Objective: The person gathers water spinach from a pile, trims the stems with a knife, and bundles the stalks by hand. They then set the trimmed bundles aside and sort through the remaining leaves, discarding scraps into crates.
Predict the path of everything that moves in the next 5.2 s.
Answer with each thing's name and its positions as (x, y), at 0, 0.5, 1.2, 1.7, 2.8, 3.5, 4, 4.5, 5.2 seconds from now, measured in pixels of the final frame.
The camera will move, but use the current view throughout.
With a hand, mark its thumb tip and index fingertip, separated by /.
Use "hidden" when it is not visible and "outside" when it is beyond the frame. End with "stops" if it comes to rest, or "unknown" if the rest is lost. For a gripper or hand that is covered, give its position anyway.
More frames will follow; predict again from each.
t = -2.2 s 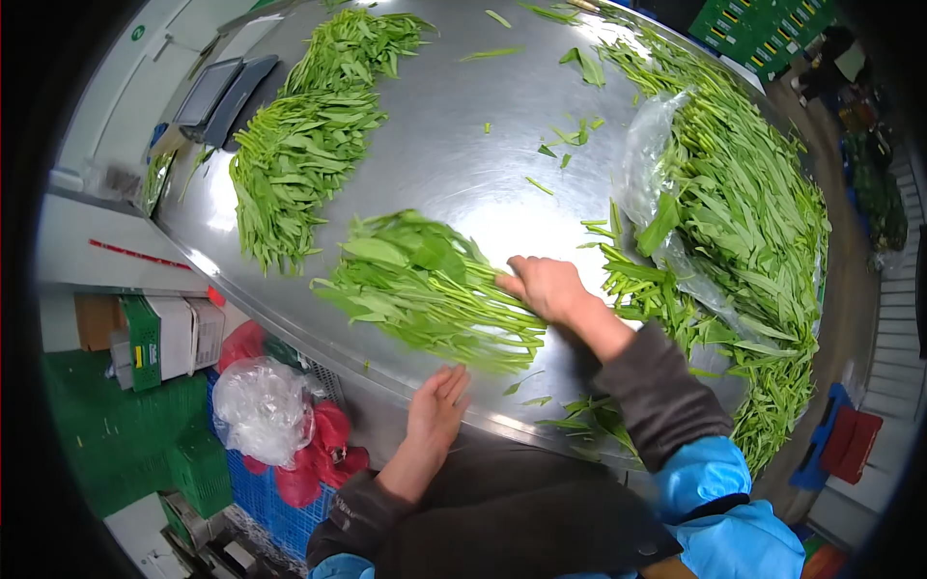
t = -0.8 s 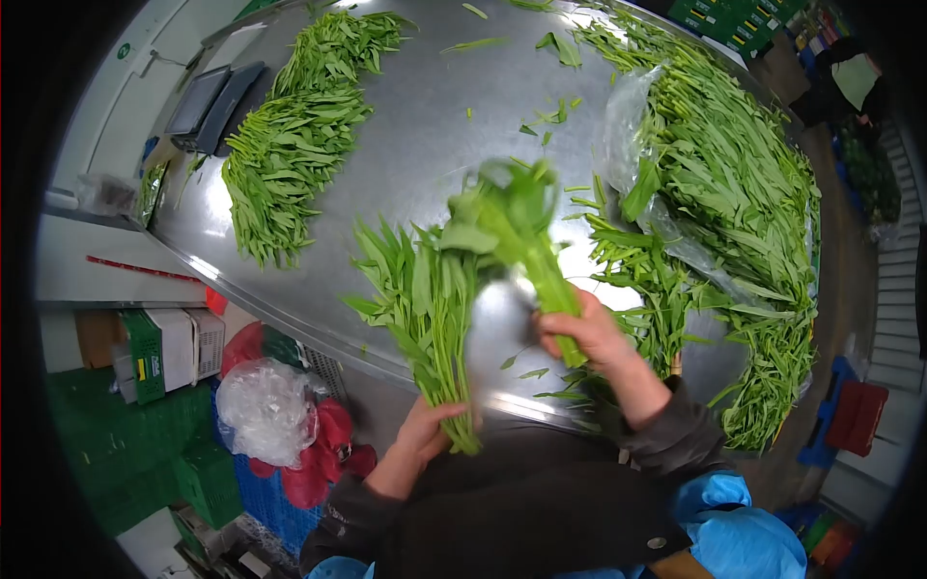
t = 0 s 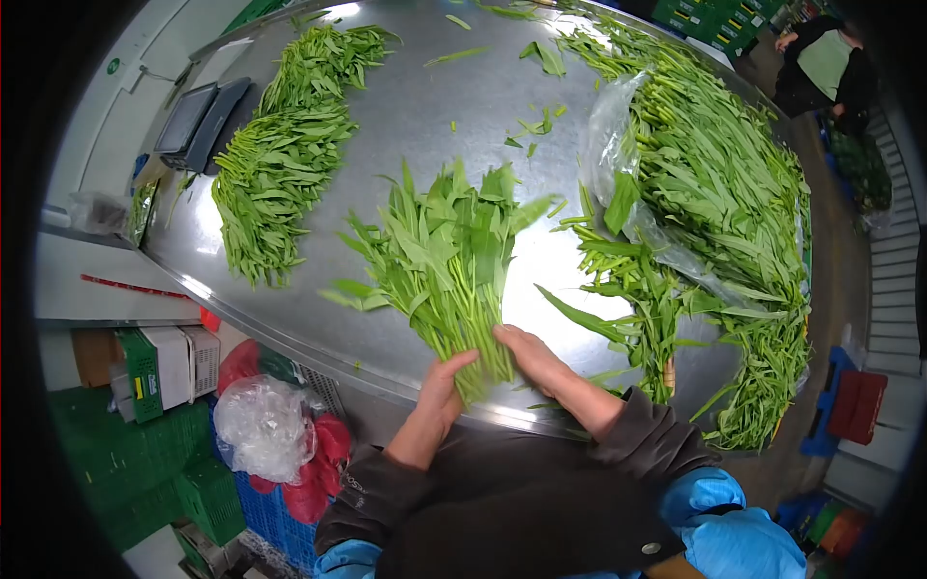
bunch of water spinach: (442, 275) (447, 263) (446, 259) (453, 269) (454, 267) (456, 264) (455, 269) (457, 264) (457, 256)
left hand: (474, 353)/(478, 339) (482, 359)/(489, 338) (484, 366)/(485, 342) (489, 365)/(491, 344) (454, 331)/(482, 325) (466, 332)/(487, 331) stops
right hand: (494, 326)/(486, 341) (501, 327)/(511, 321) (486, 299)/(483, 288) (551, 309)/(554, 282) (470, 339)/(484, 322) (485, 352)/(493, 346) (565, 374)/(552, 369) (482, 360)/(482, 348) (479, 385)/(482, 370)

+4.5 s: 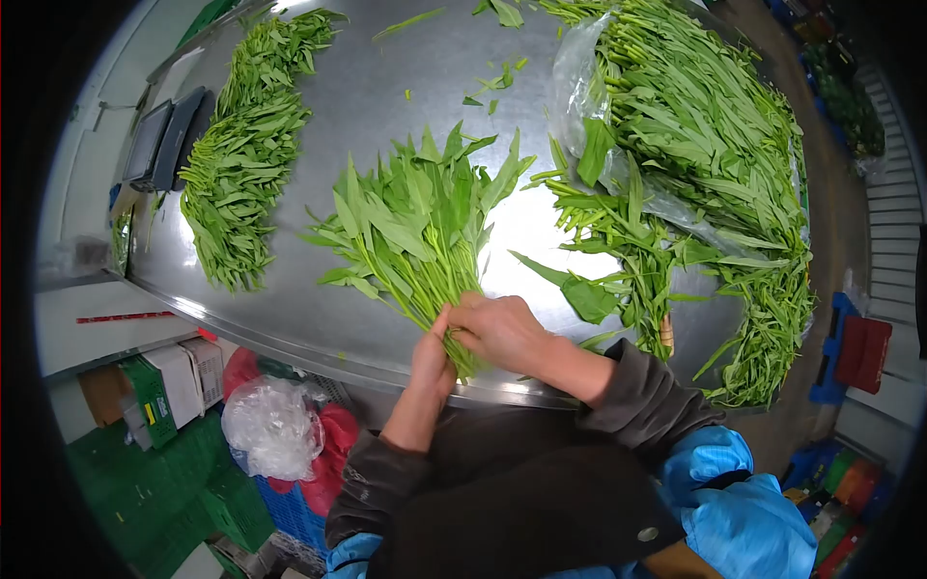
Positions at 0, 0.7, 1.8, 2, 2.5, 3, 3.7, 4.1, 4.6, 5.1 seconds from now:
bunch of water spinach: (420, 239) (420, 230) (420, 238) (422, 236) (235, 208) (405, 254) (401, 261) (403, 260) stops
left hand: (443, 305)/(460, 303) (447, 306)/(464, 308) (479, 335)/(476, 308) (479, 335)/(474, 308) (346, 311)/(333, 284) (321, 324)/(333, 282) (321, 324)/(327, 283) (328, 339)/(328, 290) (357, 356)/(354, 315) (363, 365)/(355, 319)
right hand: (457, 339)/(455, 326) (457, 366)/(459, 350) (489, 319)/(485, 315) (490, 305)/(486, 297) (551, 260)/(550, 242) (563, 265)/(562, 246) (545, 308)/(539, 287) (489, 357)/(483, 339) (419, 372)/(414, 366) (517, 292)/(511, 283)

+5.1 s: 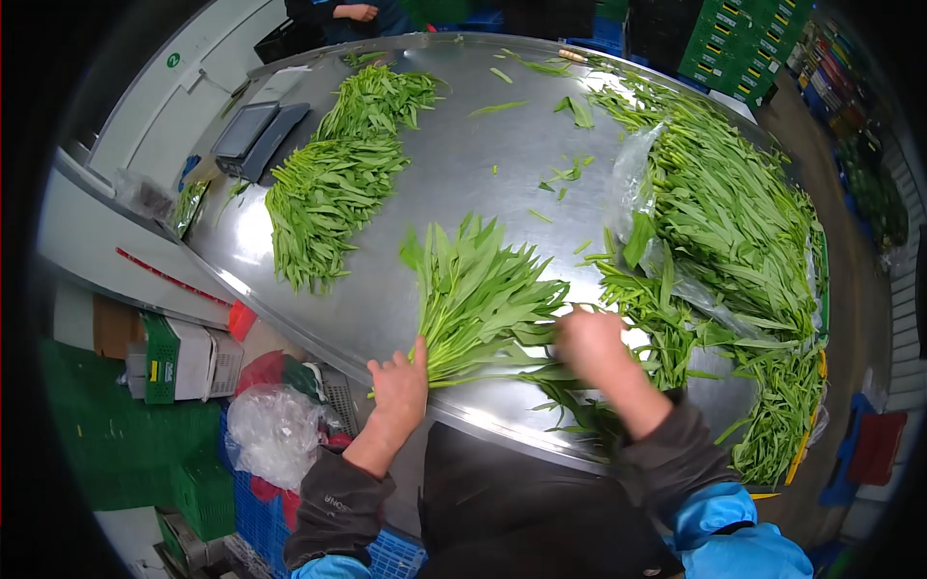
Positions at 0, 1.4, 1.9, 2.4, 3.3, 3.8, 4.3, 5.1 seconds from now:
bunch of water spinach: (475, 304) (329, 230) (269, 259) (301, 258) hidden hidden hidden hidden
curved knife with wooden handle: (684, 396) (684, 396) (684, 396) (684, 396) (684, 396) (685, 389) (750, 403) (671, 405)
small heap of cut stems and leaf scraps: (652, 311) (652, 311) (652, 311) (652, 311) (652, 311) (650, 332) (717, 405) (731, 435)
left hand: (411, 381)/(417, 339) (302, 249)/(311, 219) (222, 207)/(234, 206) (254, 225)/(249, 235) (554, 399)/(562, 354) (603, 255)/(589, 232) (673, 420)/(689, 389) (584, 402)/(582, 382)
right hand: (564, 338)/(560, 331) (325, 253)/(315, 196) (335, 261)/(354, 209) (401, 337)/(393, 301) (646, 410)/(653, 394) (683, 412)/(692, 405) (764, 411)/(744, 400) (669, 412)/(658, 406)

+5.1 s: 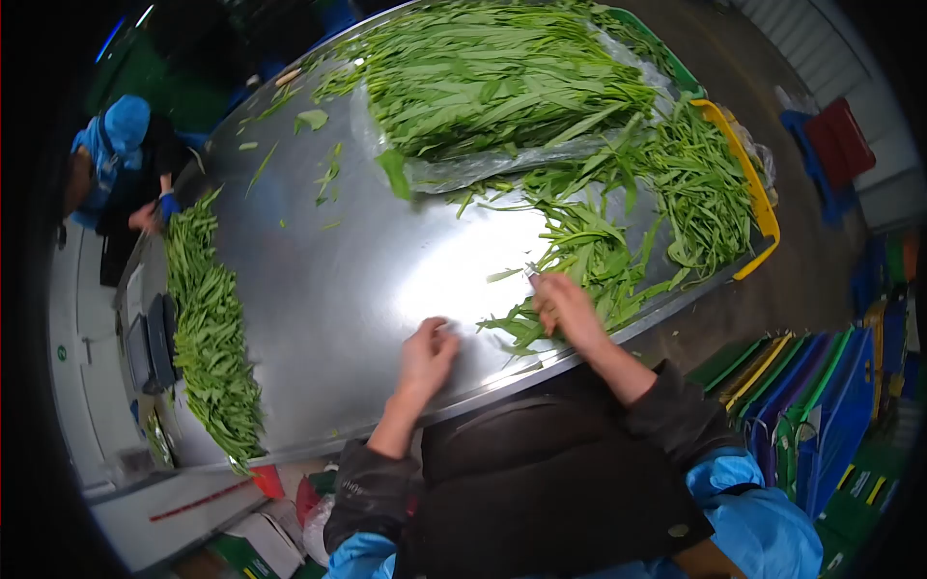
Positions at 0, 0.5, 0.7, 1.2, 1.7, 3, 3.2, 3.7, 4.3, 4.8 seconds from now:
bunch of water spinach: hidden hidden hidden hidden hidden hidden hidden (614, 62) (597, 47) (594, 34)
curved knife with wooden handle: (536, 278) (555, 285) (626, 243) (710, 172) (677, 191) (685, 174) stops
small heap of cut stems and leaf scraps: (587, 268) (598, 256) (659, 229) (741, 176) (734, 168) stops
left hand: (459, 339)/(448, 324) (463, 364)/(460, 352) (468, 363)/(464, 350) (507, 319)/(498, 305) (556, 189)/(548, 172) (616, 113)/(592, 49) (633, 104)/(616, 39) (619, 97)/(606, 54) (602, 54)/(588, 43) (593, 37)/(583, 32)
right hand: (535, 287)/(527, 287) (549, 299)/(545, 290) (631, 246)/(623, 249) (710, 171)/(703, 176) (695, 209)/(697, 201) (642, 110)/(631, 68) (646, 104)/(633, 62) (668, 90)/(674, 82) (654, 105)/(673, 75) (652, 103)/(654, 82)

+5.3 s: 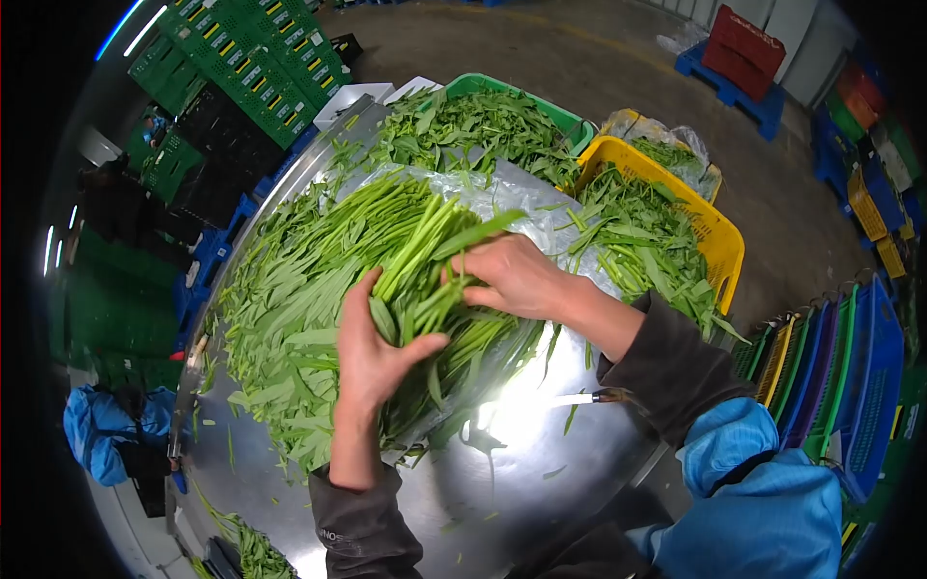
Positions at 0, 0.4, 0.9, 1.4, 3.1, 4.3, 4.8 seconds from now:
bunch of water spinach: (413, 289) (373, 281) (392, 289) (383, 290) (196, 452) (403, 534) (403, 534)
left hand: (426, 324)/(380, 275) (375, 321)/(328, 281) (390, 331)/(348, 288) (390, 337)/(324, 278) (210, 460)/(179, 468) (360, 556)/(311, 532) (338, 419)/(309, 388)
right hand: (466, 300)/(457, 279) (481, 284)/(483, 233) (461, 338)/(448, 319) (428, 331)/(411, 301) (438, 356)/(427, 312) (388, 347)/(359, 342) (377, 344)/(359, 334)

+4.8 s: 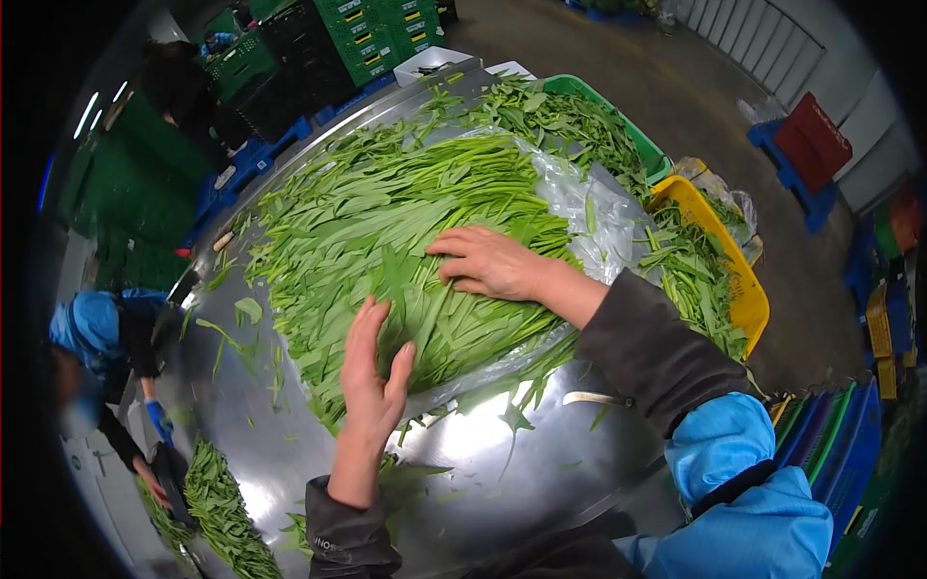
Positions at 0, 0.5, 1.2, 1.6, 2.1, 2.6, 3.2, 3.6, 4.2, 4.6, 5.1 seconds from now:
bunch of water spinach: (384, 495) (384, 495) (384, 495) (384, 495) (346, 533) (352, 508) (343, 515) (345, 523) (336, 543) (345, 540) (336, 527)
curved knife with wooden handle: (603, 400) (603, 400) (603, 400) (612, 404) (491, 474) (406, 495) (399, 486) (463, 521) (503, 478) stops
left hand: (402, 350)/(381, 307) (430, 295)/(422, 256) (417, 304)/(404, 259) (289, 498)/(273, 478) (400, 537)/(349, 512) (393, 512)/(343, 479) (388, 501)/(349, 477) (388, 503)/(346, 478) (268, 508)/(269, 497) (320, 533)/(311, 517) (363, 561)/(325, 540)
right hand: (459, 287)/(444, 271) (538, 165)/(534, 167) (615, 340)/(619, 317) (629, 419)/(637, 407) (502, 499)/(503, 482) (414, 525)/(412, 514) (396, 505)/(412, 492) (470, 544)/(483, 531) (420, 557)/(423, 546) (371, 546)/(384, 546) (337, 537)/(336, 529)

